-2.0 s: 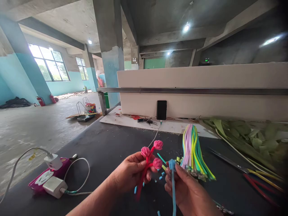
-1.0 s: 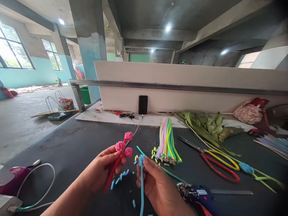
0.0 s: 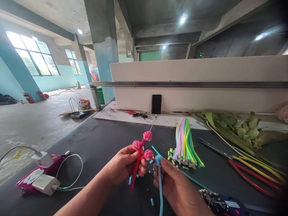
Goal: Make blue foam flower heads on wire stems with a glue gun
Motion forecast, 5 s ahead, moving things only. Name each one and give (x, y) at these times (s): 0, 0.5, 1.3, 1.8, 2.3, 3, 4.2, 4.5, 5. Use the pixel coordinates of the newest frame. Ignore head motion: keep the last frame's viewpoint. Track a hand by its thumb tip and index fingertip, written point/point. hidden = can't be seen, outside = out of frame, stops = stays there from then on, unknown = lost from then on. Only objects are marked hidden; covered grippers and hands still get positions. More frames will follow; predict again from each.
pink three-bud flower sprig with red stem: (140, 152) (141, 153) (139, 152) (142, 155) (143, 154) (143, 154) (140, 147) (137, 146) (132, 152)
blue flower head on blue stem: (160, 172) (160, 171) (160, 172) (158, 172) (156, 173) (154, 174) (156, 172) (156, 173) (159, 175)
left hand: (140, 152)/(141, 154) (140, 153)/(142, 155) (140, 154)/(139, 156) (145, 160)/(141, 159) (144, 160)/(142, 159) (144, 159)/(142, 160) (137, 153)/(137, 151) (135, 151)/(133, 151) (128, 148)/(130, 146)
right hand: (161, 160)/(158, 162) (162, 159)/(158, 161) (162, 161)/(159, 163) (162, 160)/(157, 162) (159, 164)/(155, 161) (158, 165)/(153, 156) (157, 163)/(154, 156) (158, 163)/(155, 157) (160, 162)/(158, 157)

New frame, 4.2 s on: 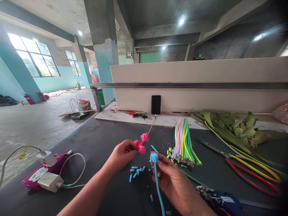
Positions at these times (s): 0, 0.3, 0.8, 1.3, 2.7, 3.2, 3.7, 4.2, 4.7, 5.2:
pink three-bud flower sprig with red stem: (140, 146) (137, 145) (133, 150) (133, 150) (136, 138) (132, 137) (131, 138) (131, 139) (128, 134) (115, 147)
blue flower head on blue stem: (156, 169) (156, 170) (158, 172) (158, 174) (163, 169) (162, 167) (162, 168) (162, 169) (160, 170) (157, 172)
left hand: (138, 152)/(137, 150) (136, 150)/(134, 150) (129, 147)/(131, 145) (161, 164)/(154, 166) (133, 145)/(134, 145) (134, 141)/(132, 139) (135, 141)/(133, 142) (134, 141)/(134, 141) (128, 140)/(128, 139) (144, 154)/(143, 153)
right hand: (157, 161)/(154, 155) (157, 161)/(154, 155) (159, 160)/(157, 155) (162, 161)/(160, 154) (164, 156)/(165, 160) (162, 157)/(163, 160) (162, 156)/(162, 159) (161, 157)/(159, 157) (163, 159)/(159, 154) (160, 163)/(160, 158)

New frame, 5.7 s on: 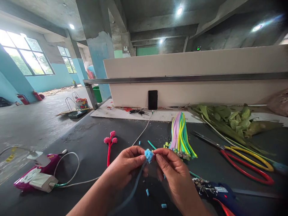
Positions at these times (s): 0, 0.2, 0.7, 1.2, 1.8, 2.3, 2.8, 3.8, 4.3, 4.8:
blue flower head on blue stem: (145, 163) (146, 163) (144, 165) (141, 162) (140, 162) (136, 164) (135, 162) (140, 165) stops
large scissors with red and yellow handles: (230, 154) (230, 154) (230, 154) (230, 154) (230, 154) (230, 154) (231, 157) outside (244, 180) (197, 199)
left hand: (147, 157)/(147, 158) (147, 156)/(147, 158) (149, 163)/(148, 161) (148, 160)/(143, 157) (150, 162)/(143, 152) (143, 156)/(145, 149) (142, 154)/(144, 147) (145, 160)/(148, 153) (145, 159)/(142, 155) (145, 163)/(143, 158)
right hand: (155, 155)/(153, 155) (156, 156)/(154, 155) (154, 160)/(152, 165) (151, 159)/(151, 163) (156, 154)/(152, 156) (226, 210)/(211, 197) (234, 150)/(233, 145) (273, 154)/(247, 152) unknown

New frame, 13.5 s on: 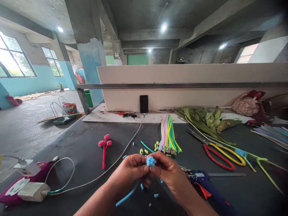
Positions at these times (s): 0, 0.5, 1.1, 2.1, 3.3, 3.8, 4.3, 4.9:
blue flower head on blue stem: (148, 166) (150, 160) (154, 159) (144, 163) (163, 172) (199, 158) (192, 147) (196, 160)
left hand: (150, 167)/(151, 169) (149, 163)/(150, 166) (148, 162)/(148, 157) (142, 154)/(145, 158) (155, 178)/(154, 180) (151, 165)/(152, 171) (150, 166)/(152, 169) (149, 162)/(151, 167)
right hand: (150, 167)/(148, 161) (150, 166)/(148, 153) (152, 162)/(151, 158) (153, 159)/(152, 152) (159, 159)/(157, 155) (185, 145)/(188, 148) (183, 140)/(183, 139) (175, 140)/(174, 138)

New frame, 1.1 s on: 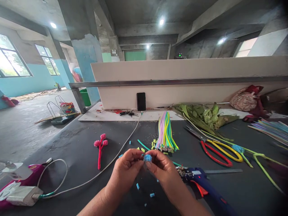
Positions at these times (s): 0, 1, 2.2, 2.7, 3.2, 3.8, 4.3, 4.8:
blue flower head on blue stem: (147, 160) (137, 164) (155, 174) (194, 157) (189, 145) (192, 158) stops
left hand: (144, 162)/(144, 156) (138, 154)/(140, 158) (150, 179)/(149, 180) (145, 165)/(148, 170) (145, 165)/(148, 169) (144, 161)/(147, 166) (144, 160)/(146, 166) (146, 158)/(146, 163)
right hand: (146, 161)/(146, 157) (148, 159)/(148, 151) (154, 158)/(152, 154) (182, 143)/(184, 146) (181, 137)/(181, 136) (172, 137)/(172, 135) (172, 146)/(171, 144) (166, 145)/(163, 144)

